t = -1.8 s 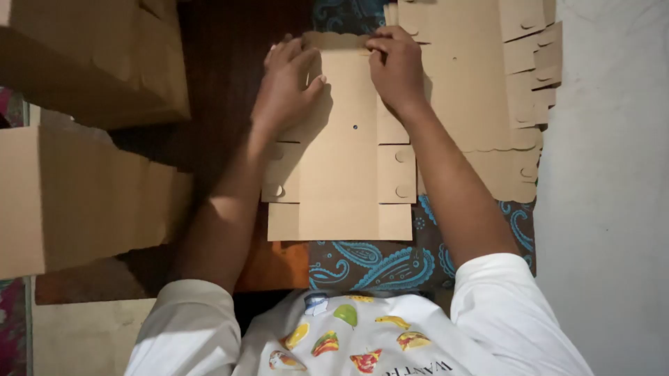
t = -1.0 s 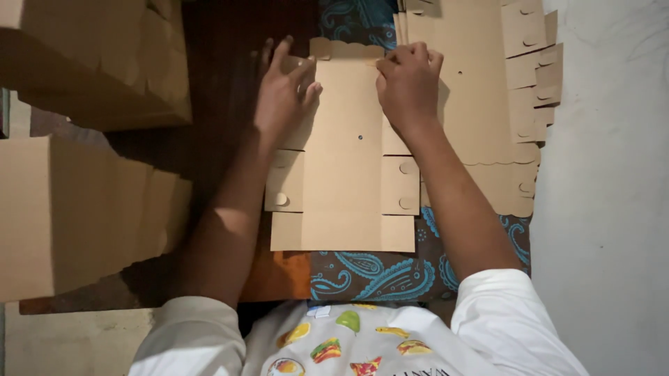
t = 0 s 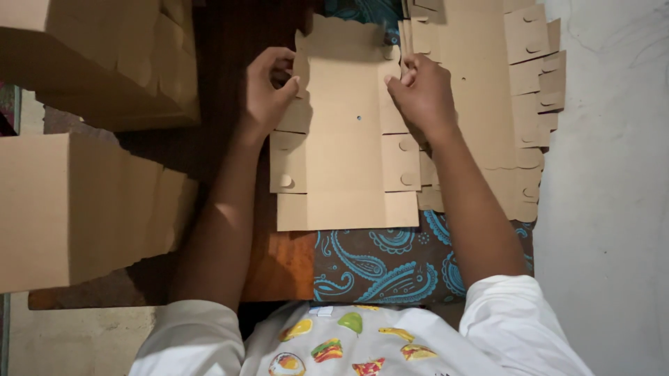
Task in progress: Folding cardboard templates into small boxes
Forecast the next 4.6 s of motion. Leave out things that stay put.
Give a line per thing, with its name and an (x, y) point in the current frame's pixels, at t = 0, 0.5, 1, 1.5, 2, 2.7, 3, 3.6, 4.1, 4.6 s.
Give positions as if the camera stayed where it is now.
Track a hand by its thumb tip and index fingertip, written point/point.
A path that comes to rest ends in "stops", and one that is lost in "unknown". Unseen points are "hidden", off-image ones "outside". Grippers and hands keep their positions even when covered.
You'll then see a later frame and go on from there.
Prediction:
brown die-cut cardboard box template: (344, 128) (343, 134) (340, 144) (342, 143) (341, 143) (344, 142) (343, 138) (343, 126) stops
left hand: (296, 78)/(296, 59) (308, 78)/(310, 65) (311, 95)/(315, 90) (310, 108)/(311, 88) (308, 110)/(309, 87) (306, 135)/(289, 90) (292, 132)/(284, 91) (288, 105)/(291, 97) (314, 132)/(321, 129) (312, 142)/(318, 128)
right hand: (391, 78)/(402, 61) (387, 73)/(389, 68) (367, 95)/(363, 83) (377, 104)/(367, 89) (377, 106)/(364, 86) (389, 134)/(389, 96) (399, 125)/(404, 85) (410, 115)/(421, 81) (385, 134)/(375, 106) (381, 139)/(373, 106)

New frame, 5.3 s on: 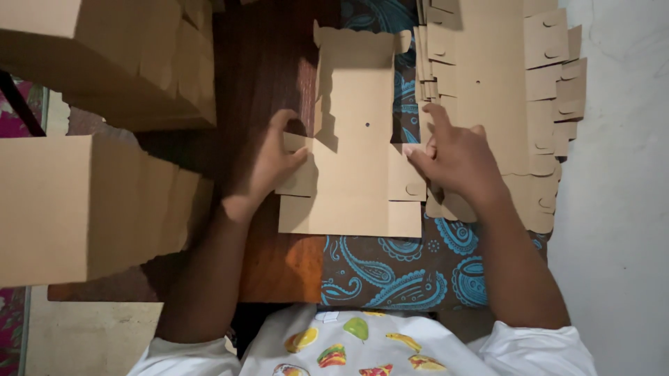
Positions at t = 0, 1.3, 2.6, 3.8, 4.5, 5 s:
brown die-cut cardboard box template: (353, 135) (360, 110) (361, 108) (360, 85) (358, 83) (355, 84)
left hand: (306, 150)/(296, 114) (335, 167)/(337, 147) (324, 165)/(318, 128) (337, 173)/(339, 163) (314, 158)/(313, 162) (333, 155)/(328, 153)
right hand: (415, 153)/(423, 112) (389, 161)/(382, 144) (411, 156)/(423, 143) (397, 165)/(389, 161) (408, 165)/(402, 151) (399, 165)/(398, 154)

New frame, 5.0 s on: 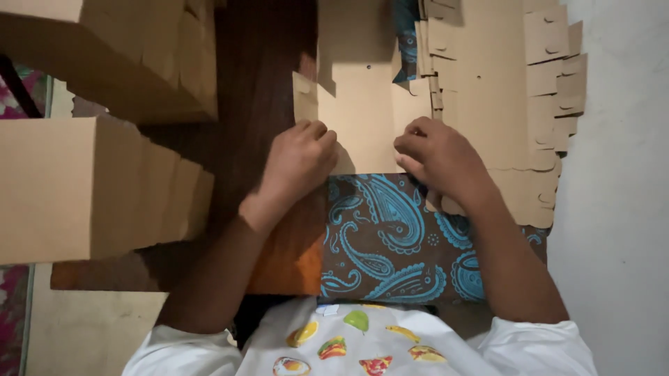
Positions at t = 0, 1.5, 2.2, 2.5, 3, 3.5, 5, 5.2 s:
brown die-cut cardboard box template: (356, 77) (347, 139) (356, 139) (357, 142) (356, 142) (355, 141) (347, 125) (345, 144)
left hand: (334, 149)/(329, 147) (323, 129)/(318, 88) (349, 117)/(335, 76) (351, 116)/(329, 62) (349, 114)/(337, 66) (339, 123)/(348, 110) (373, 268)/(390, 273) (355, 129)/(357, 142)
right hand: (400, 159)/(399, 148) (351, 123)/(369, 70) (343, 76)/(360, 30) (346, 82)/(357, 42) (349, 104)/(351, 65) (386, 71)/(375, 48) (375, 148)/(377, 145) (370, 166)/(374, 163)

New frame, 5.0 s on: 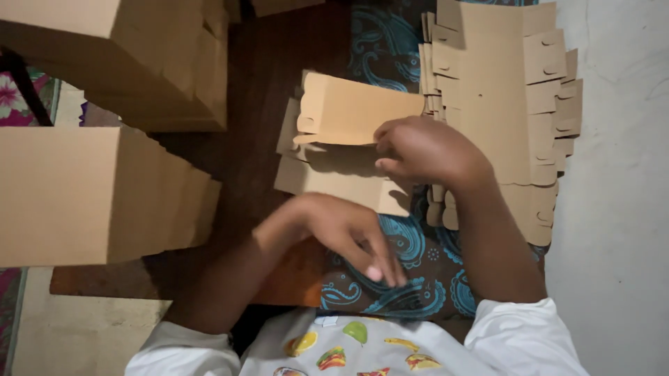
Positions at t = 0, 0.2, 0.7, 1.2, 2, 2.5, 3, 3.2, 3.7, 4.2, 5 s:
brown die-cut cardboard box template: (353, 141) (351, 159) (354, 174) (354, 157) (353, 152) (358, 139) (355, 156) (356, 154) (357, 162) (362, 173) (354, 160)
left hand: (377, 280)/(394, 286) (362, 145)/(364, 158) (358, 159)/(356, 119) (357, 138)/(343, 99) (335, 133)/(329, 138) (375, 198)/(386, 156) (385, 176)/(368, 153) (393, 188)/(383, 165) (349, 267)/(380, 282) (374, 172)/(375, 132) (325, 121)/(337, 92)
right hand: (380, 164)/(382, 161) (375, 181)/(379, 177) (375, 192)/(381, 176) (351, 140)/(345, 109) (378, 157)/(350, 117) (418, 116)/(383, 79) (399, 168)/(383, 168) (393, 170)/(382, 174) (381, 206)/(371, 192) (385, 184)/(391, 172) (367, 223)/(325, 159)

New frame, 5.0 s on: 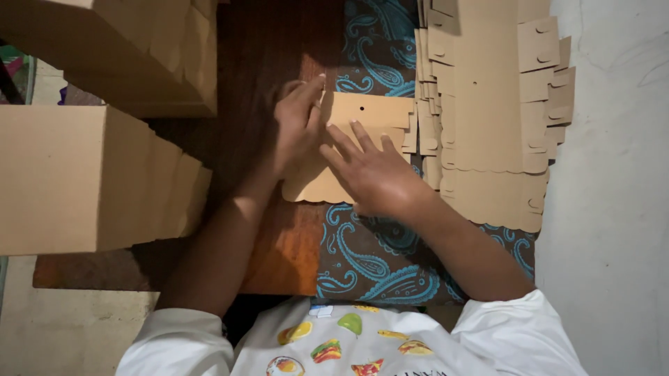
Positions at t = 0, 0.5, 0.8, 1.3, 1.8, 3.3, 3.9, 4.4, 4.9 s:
brown die-cut cardboard box template: (349, 144) (359, 114) (364, 125) (350, 115) (348, 102) (347, 87) (353, 147) stops
left hand: (320, 104)/(332, 73) (285, 83)/(324, 76) (300, 115)/(323, 89) (308, 90)/(287, 39) (345, 129)/(340, 134) (352, 152)/(349, 150) (361, 256)/(345, 242) (360, 140)/(362, 110) (373, 144)/(369, 115)
right hand: (363, 208)/(320, 143) (424, 69)/(418, 68) (423, 67)/(422, 54) (378, 228)/(352, 173) (352, 179)/(349, 170) (387, 161)/(391, 155) (402, 87)/(404, 71) (376, 99)/(395, 51) (372, 102)/(383, 58)

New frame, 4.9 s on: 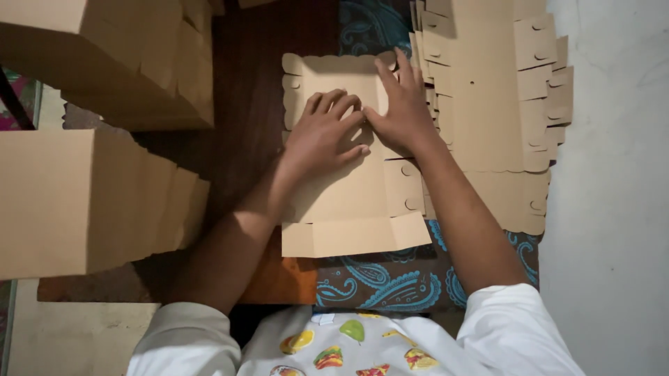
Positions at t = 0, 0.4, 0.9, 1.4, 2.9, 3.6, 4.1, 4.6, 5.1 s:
left hand: (368, 150)/(363, 121) (368, 146)/(362, 121) (371, 131)/(383, 77) (364, 117)/(382, 75) (382, 111)/(390, 73) (377, 122)/(388, 74) (381, 113)/(386, 82) (321, 65)/(317, 49) (304, 93)/(305, 85)
right hand: (366, 107)/(375, 63) (384, 88)/(385, 72) (382, 90)/(380, 85) (390, 80)/(386, 60) (386, 77)/(386, 69) (387, 74)/(394, 71) (388, 77)/(385, 76) (393, 80)/(389, 79) (376, 84)/(372, 59)

